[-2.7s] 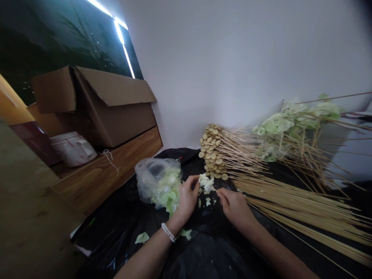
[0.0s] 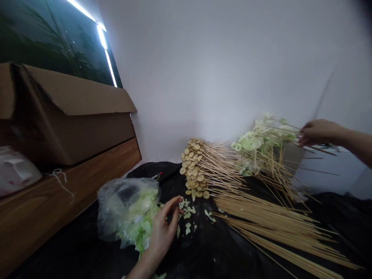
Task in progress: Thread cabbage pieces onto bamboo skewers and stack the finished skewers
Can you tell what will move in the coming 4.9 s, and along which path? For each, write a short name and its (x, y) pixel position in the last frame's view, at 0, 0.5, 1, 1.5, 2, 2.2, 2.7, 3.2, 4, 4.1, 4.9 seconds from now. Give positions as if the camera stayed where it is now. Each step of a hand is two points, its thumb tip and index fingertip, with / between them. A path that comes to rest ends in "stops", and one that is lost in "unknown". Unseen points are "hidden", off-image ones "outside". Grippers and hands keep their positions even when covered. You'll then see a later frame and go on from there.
large green cabbage leaf: hidden hidden hidden hidden (158, 223) (168, 240) (176, 233) (173, 210) (186, 216) (184, 213) (179, 209)
left hand: (178, 209)/(179, 198) (179, 209)/(184, 202) (188, 209)/(193, 206) (136, 216)/(146, 207) (132, 220)/(141, 208) (128, 218)/(140, 206) (173, 247)/(174, 229) (171, 214)/(173, 214) (188, 219)/(187, 219) (185, 215)/(184, 215) (180, 206)/(178, 208)

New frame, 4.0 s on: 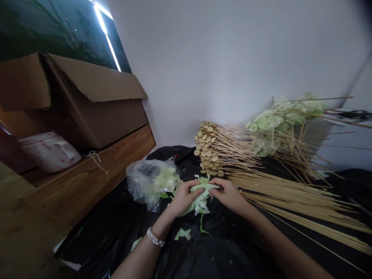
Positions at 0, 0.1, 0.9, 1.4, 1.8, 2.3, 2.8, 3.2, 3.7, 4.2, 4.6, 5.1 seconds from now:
bamboo skewer: hidden hidden (246, 183) (227, 181) (227, 188) (227, 190) (227, 189) (226, 191) (226, 192) (224, 194) (224, 195) (229, 181)
large green cabbage leaf: (203, 188) (201, 185) (197, 182) (195, 182) (196, 184) (198, 185) (197, 183) (196, 182) (197, 184) (198, 184) (197, 185) (209, 172)
left hand: (205, 189)/(204, 190) (203, 186)/(202, 187) (198, 179)/(196, 182) (194, 179)/(191, 182) (194, 180)/(194, 181) (198, 184)/(198, 183) (197, 180)/(195, 179) (196, 180)/(195, 179) (198, 184)/(198, 182) (201, 186)/(201, 184) (201, 189)/(199, 186) (203, 198)/(203, 196)
right hand: (210, 188)/(207, 186) (217, 181)/(214, 177) (239, 183)/(238, 188) (221, 182)/(213, 177) (217, 189)/(209, 183) (218, 191)/(211, 188) (216, 188)/(211, 188) (214, 189)/(210, 190) (213, 190)/(208, 191) (209, 190)/(205, 192) (210, 191)/(207, 195) (221, 179)/(217, 180)

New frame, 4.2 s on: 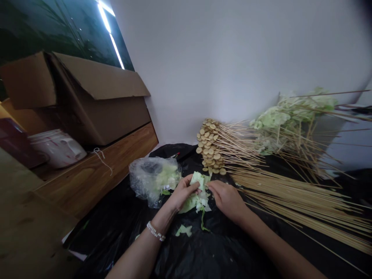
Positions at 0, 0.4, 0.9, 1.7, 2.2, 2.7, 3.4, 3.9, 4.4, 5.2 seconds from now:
bamboo skewer: (226, 192) (226, 192) (231, 179) (231, 181) (231, 181) (231, 181) (227, 188) (227, 191) (233, 198) (233, 200)
large green cabbage leaf: (199, 181) (199, 182) (211, 169) (210, 172) (211, 172) (210, 172) (204, 179) (203, 180) (203, 181) (204, 183)
small white cabbage piece: hidden hidden hidden hidden hidden hidden (190, 170) (195, 172) (196, 174) (199, 175)
left hand: (202, 183)/(202, 181) (203, 187)/(201, 183) (204, 195)/(205, 194) (194, 188)/(199, 186) (206, 193)/(205, 188) (201, 195)/(205, 192) (189, 172)/(188, 173) (193, 175)/(192, 175) (195, 176)/(193, 177) (198, 179)/(195, 180)
right hand: (211, 188)/(206, 189) (211, 189)/(208, 193) (223, 177)/(219, 177) (221, 178)/(217, 179) (221, 178)/(218, 179) (221, 178)/(218, 179) (216, 183)/(212, 185) (215, 185)/(210, 186) (215, 188)/(210, 190) (215, 189)/(209, 191)

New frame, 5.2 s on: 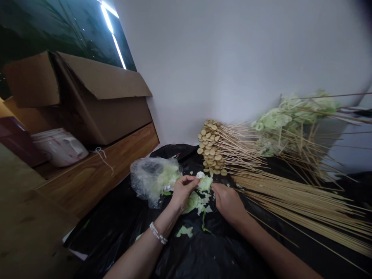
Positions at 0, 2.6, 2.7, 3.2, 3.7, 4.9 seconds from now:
bamboo skewer: hidden hidden hidden hidden (265, 190) (241, 193)
right hand: (216, 190)/(210, 192) (312, 167)/(304, 158) (267, 162)/(258, 157) (262, 194)/(261, 196) (248, 184)/(249, 191) (233, 193)/(224, 189)

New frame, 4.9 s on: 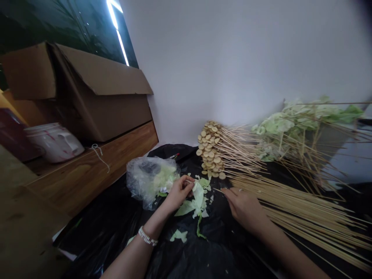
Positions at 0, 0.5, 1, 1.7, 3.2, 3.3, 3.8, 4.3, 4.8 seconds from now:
bamboo skewer: (238, 198) (239, 199) (238, 199) (238, 197) (235, 200) (235, 201) (234, 202) stops
pointed pale green cabbage leaf: (186, 208) (186, 208) (187, 208) (198, 191) (204, 190) (204, 189) (206, 190) stops
small pale cabbage piece: (198, 191) (190, 191) (190, 182) stops
left hand: (195, 183)/(194, 182) (195, 188)/(196, 183) (191, 209)/(192, 197) (198, 185)/(191, 182) (203, 186)/(198, 185) (203, 187)/(198, 185) (204, 188)/(199, 186) (211, 196)/(205, 192) (205, 192)/(202, 187)
right hand: (230, 198)/(222, 193) (230, 198)/(222, 195) (231, 199)/(223, 197) (229, 195)/(221, 183) (223, 196)/(223, 197) (225, 196)/(223, 198) (222, 199)/(218, 200) (223, 201)/(217, 201) (220, 200)/(215, 201)

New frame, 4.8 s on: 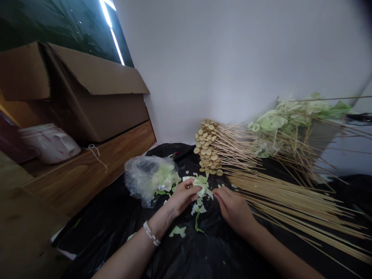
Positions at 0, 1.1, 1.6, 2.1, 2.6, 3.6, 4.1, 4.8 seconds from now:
bamboo skewer: (229, 199) (229, 203) (235, 208) (230, 203) (238, 193) (237, 192) (233, 195) (232, 195)
pointed pale green cabbage leaf: (202, 188) (201, 191) (202, 189) (202, 189) (215, 182) (213, 179) (207, 183) (207, 183)
left hand: (203, 189)/(200, 184) (201, 192)/(202, 184) (204, 190)/(203, 182) (204, 192)/(202, 187) (198, 186)/(202, 181) (193, 178)/(190, 171) (193, 177)/(190, 175) (192, 177)/(189, 176)
right hand: (217, 195)/(212, 197) (216, 198)/(209, 200) (216, 195)/(212, 197) (216, 197)/(212, 200) (230, 189)/(224, 188) (228, 188)/(222, 185) (224, 192)/(216, 187) (225, 193)/(217, 187)

